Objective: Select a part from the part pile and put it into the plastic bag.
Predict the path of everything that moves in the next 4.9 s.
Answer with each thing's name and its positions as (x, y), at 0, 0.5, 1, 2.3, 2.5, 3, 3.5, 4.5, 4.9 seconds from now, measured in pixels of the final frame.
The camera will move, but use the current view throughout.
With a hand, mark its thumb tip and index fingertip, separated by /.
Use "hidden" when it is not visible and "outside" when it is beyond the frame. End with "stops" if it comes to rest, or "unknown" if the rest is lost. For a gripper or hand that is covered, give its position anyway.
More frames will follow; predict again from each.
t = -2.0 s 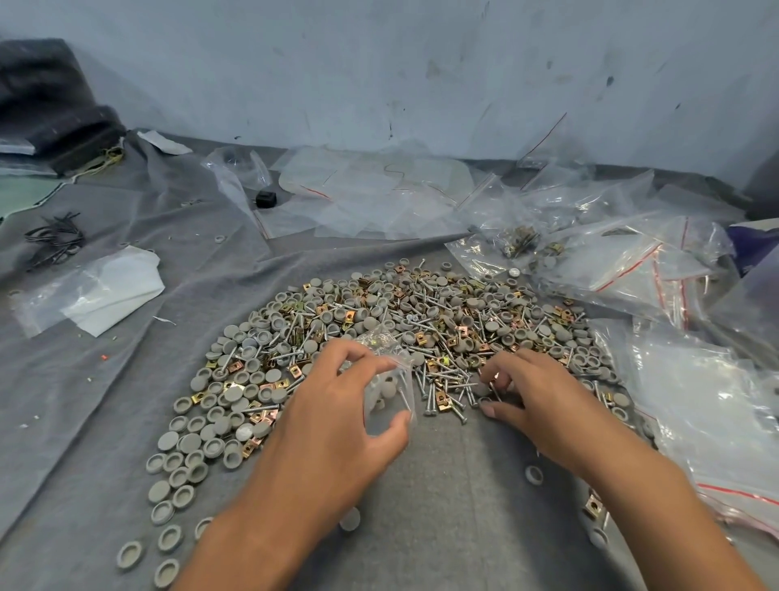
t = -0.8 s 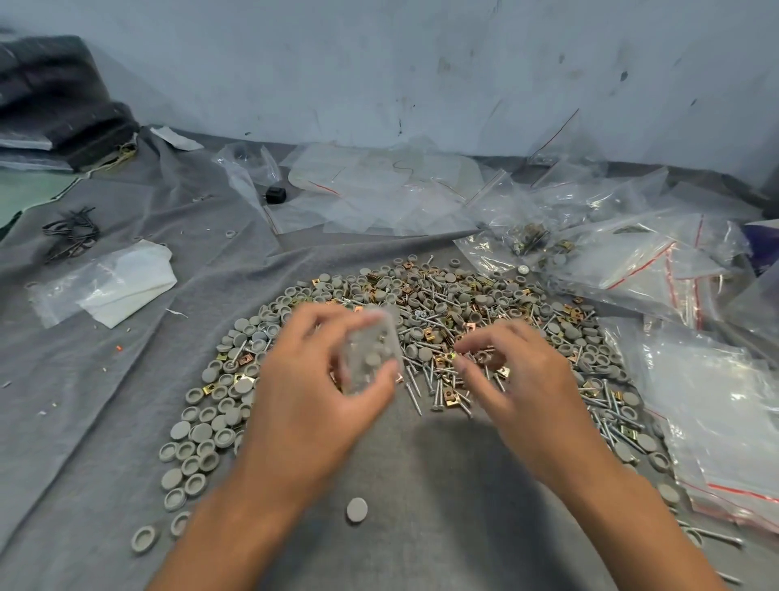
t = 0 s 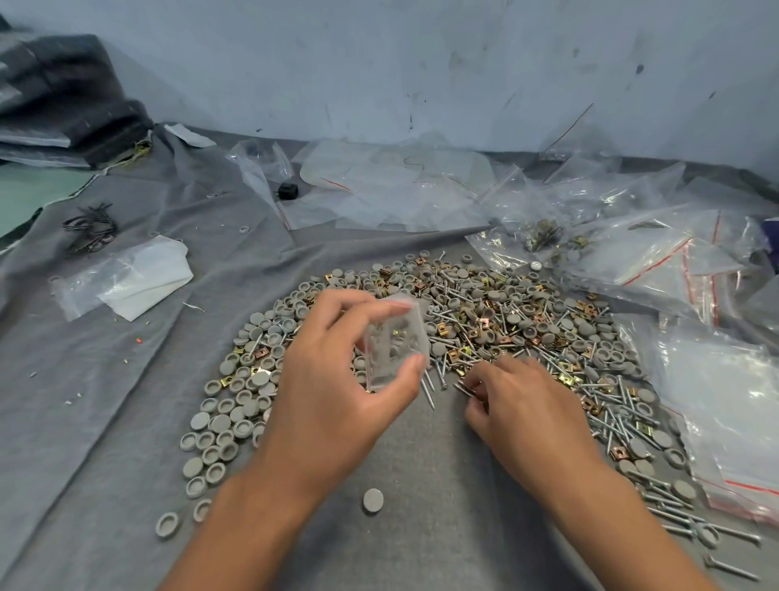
silver screw: (466, 391) (458, 405) (428, 359) hidden hidden hidden hidden hidden hidden
silver screw: (427, 394) (427, 394) (427, 394) (424, 388) (428, 388) (412, 358) hidden hidden hidden
left hand: (419, 357)/(406, 311) (416, 363)/(403, 316) (416, 376)/(410, 321) (406, 357)/(387, 304) (407, 358)/(388, 305) (422, 379)/(408, 318) (424, 376)/(411, 320) (408, 364)/(388, 308) (409, 364)/(392, 310)
right hand: (464, 386)/(463, 380) (465, 400)/(472, 399) (439, 361)/(431, 361) (432, 387)/(438, 389) (445, 386)/(444, 389) (440, 357)/(433, 347) (440, 356)/(442, 329) (433, 368)/(437, 369) (441, 365)/(445, 368)

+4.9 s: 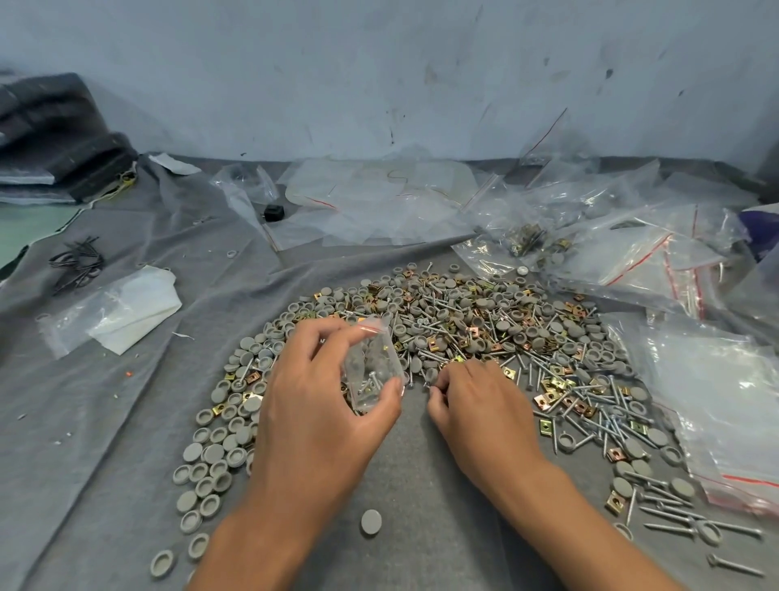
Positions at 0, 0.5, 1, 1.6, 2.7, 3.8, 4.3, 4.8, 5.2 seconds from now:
small clear zip bag: (372, 364) (376, 367) (374, 368) (373, 367) (397, 369) (297, 358) (311, 359) (351, 379) (348, 382)
silver screw: hidden hidden (425, 417) (427, 410) (409, 377) hidden hidden hidden hidden
brass clip nut: hidden hidden hidden hidden hidden hidden (366, 408) (358, 357) (357, 366)
left hand: (396, 381)/(376, 329) (402, 382)/(379, 333) (399, 384)/(378, 333) (399, 382)/(378, 330) (416, 399)/(406, 340) (261, 335)/(280, 300) (281, 332)/(295, 313) (367, 386)/(379, 341) (377, 384)/(386, 341)
right hand: (432, 378)/(437, 381) (428, 378)/(439, 383) (417, 440)/(444, 429) (416, 414)/(433, 410) (401, 390)/(400, 361) (395, 401)/(390, 385) (366, 411)/(357, 394) (371, 352)/(362, 346) (365, 371)/(372, 343)

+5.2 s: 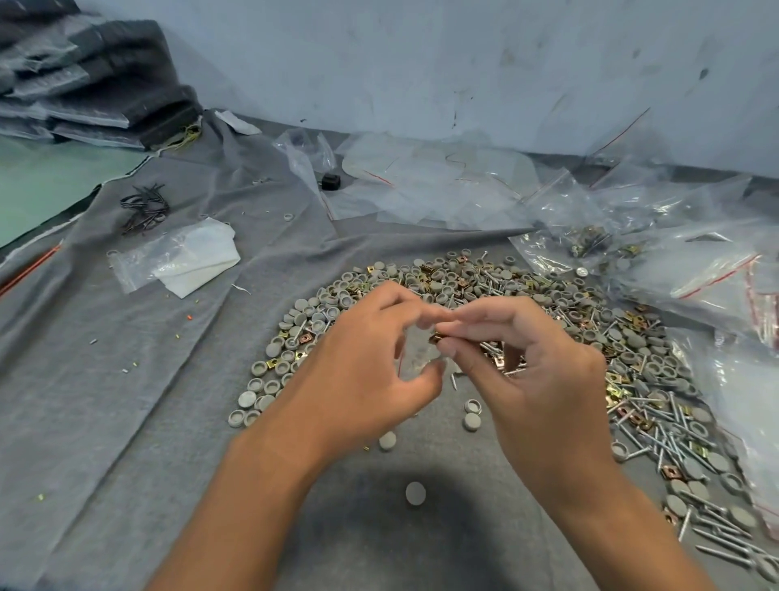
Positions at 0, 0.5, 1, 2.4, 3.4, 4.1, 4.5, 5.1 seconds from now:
small clear zip bag: (419, 353) (430, 346) (429, 352) (465, 380) stops
brass clip nut: hidden (531, 405) (549, 395) (510, 356) hidden hidden hidden hidden
brass clip nut: hidden hidden hidden hidden hidden (584, 363) (484, 371) hidden
left hand: (450, 359)/(461, 318) (452, 363)/(465, 314) (448, 370)/(463, 318) (490, 399)/(501, 352) (491, 405)/(504, 352) (490, 403)/(504, 347) (493, 402)/(501, 350) (499, 400)/(503, 362)
right hand: (443, 344)/(457, 316) (549, 357)/(552, 347) (539, 384)/(534, 373) (515, 362)/(510, 353) (589, 396)/(615, 414) (576, 358)/(579, 364) (489, 383)/(492, 363) (491, 366)/(484, 351)

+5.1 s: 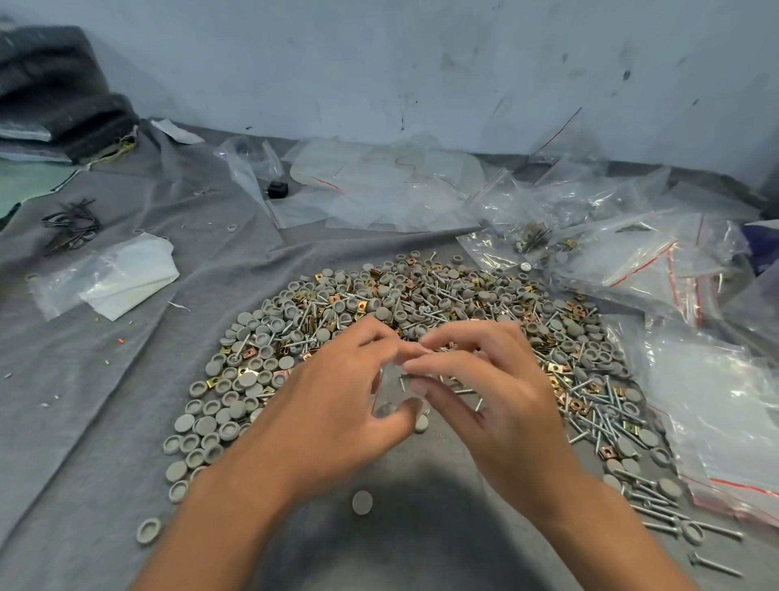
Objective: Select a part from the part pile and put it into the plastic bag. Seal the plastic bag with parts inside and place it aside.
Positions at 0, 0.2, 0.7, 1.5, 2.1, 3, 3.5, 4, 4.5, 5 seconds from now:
small clear zip bag: (396, 388) (400, 381) (427, 385) (433, 390) (436, 377) (436, 394) (438, 388) (443, 391) (453, 389) (612, 197)
left hand: (430, 402)/(436, 363) (433, 393)/(434, 350) (423, 363)/(413, 326) (416, 354)/(399, 308) (405, 353)/(378, 311) (435, 361)/(399, 318) (419, 346)/(363, 317) (426, 345)/(361, 330) (422, 356)/(373, 320) (395, 342)/(388, 301)
right hand: (422, 368)/(416, 354) (444, 360)/(426, 342) (468, 346)/(472, 329) (456, 345)/(450, 350) (472, 336)/(461, 342) (437, 360)/(458, 334) (458, 350)/(492, 317) (451, 356)/(474, 307) (462, 346)/(476, 321) (657, 180)/(666, 177)

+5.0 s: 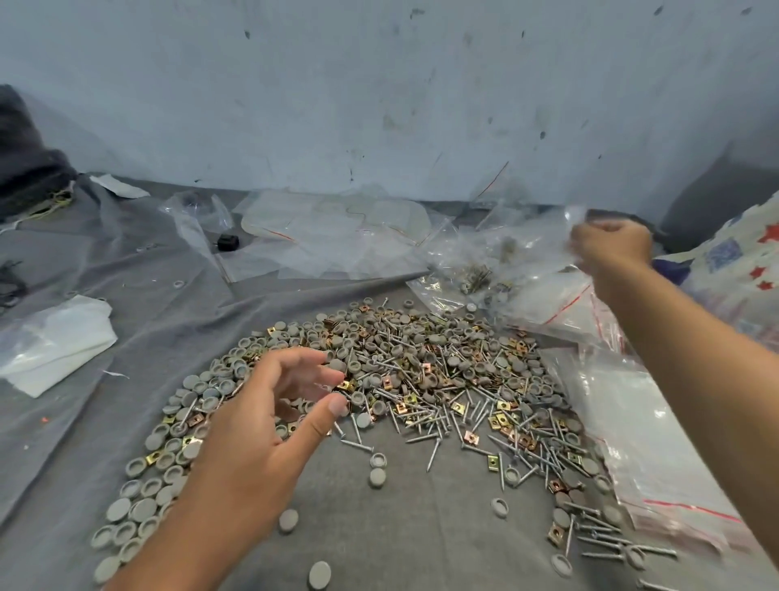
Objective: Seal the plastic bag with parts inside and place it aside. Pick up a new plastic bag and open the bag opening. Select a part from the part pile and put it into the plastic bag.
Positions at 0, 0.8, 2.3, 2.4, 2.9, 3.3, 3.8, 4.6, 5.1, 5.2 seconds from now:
clear zip bag with red stripe: hidden (657, 448) (314, 413) (322, 410) (337, 431) (346, 436) (340, 443) (343, 445) stops
grey plastic cap: hidden hidden hidden hidden hidden hidden hidden (352, 353) (383, 348) (385, 356)
left hand: (340, 405)/(332, 364) (353, 408)/(349, 373) (384, 452)/(360, 443) (373, 442)/(363, 443) (295, 419)/(298, 416) (335, 436)/(342, 444) (357, 449)/(339, 440) (360, 450)/(340, 440) stops
right hand: (569, 230)/(577, 226) (689, 379)/(654, 396) (369, 426)/(384, 417) (366, 424)/(387, 421) (379, 458)/(389, 441) (373, 355)/(367, 343) (355, 362)/(353, 363) (351, 357)/(348, 350) (384, 357)/(378, 350) (388, 367)/(382, 354)

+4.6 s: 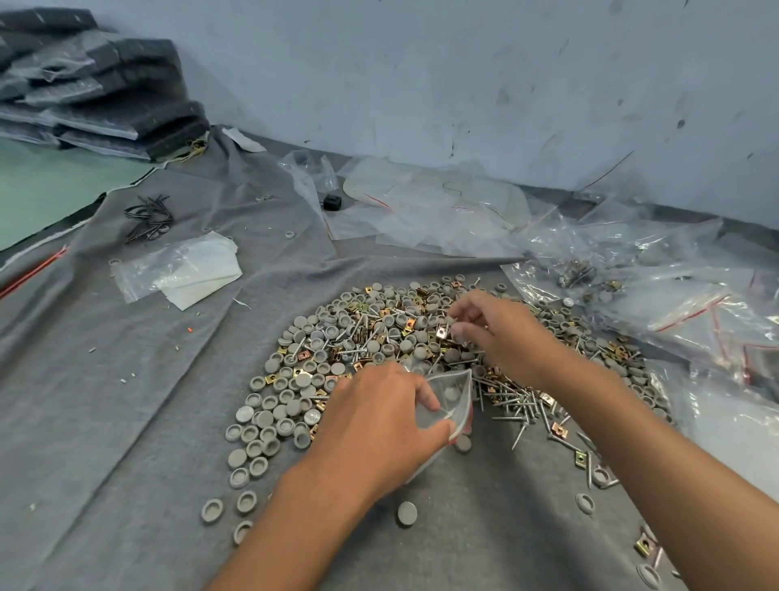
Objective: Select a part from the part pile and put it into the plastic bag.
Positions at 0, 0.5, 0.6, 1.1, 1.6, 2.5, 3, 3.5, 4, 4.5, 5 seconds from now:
clear zip bag with red stripe: (443, 405) (446, 405) (447, 406) (452, 406) (413, 370) (436, 412) (389, 353) (405, 360) (416, 374) (438, 398) (448, 406)
grey plastic cap: (407, 513) (407, 513) (407, 513) (407, 513) (407, 513) (407, 513) (404, 512) (384, 504) hidden hidden hidden
grey plastic cap: (452, 323) (489, 323) (494, 330) hidden hidden hidden hidden hidden hidden hidden hidden
left hand: (461, 412)/(438, 400) (462, 413)/(441, 400) (465, 415)/(443, 399) (481, 436)/(452, 379) (442, 400)/(421, 353) (468, 442)/(465, 392) (414, 364)/(404, 324) (424, 390)/(417, 338) (438, 413)/(433, 353) (456, 436)/(459, 374) (459, 438)/(468, 378)
right hand: (450, 326)/(448, 319) (491, 331)/(482, 324) (497, 341)/(490, 328) (477, 396)/(478, 374) (459, 436)/(457, 431) (454, 422)/(451, 405) (386, 522)/(389, 491) (376, 496)/(387, 481) (423, 468)/(423, 459) (513, 371)/(515, 369) (504, 400)/(508, 387)

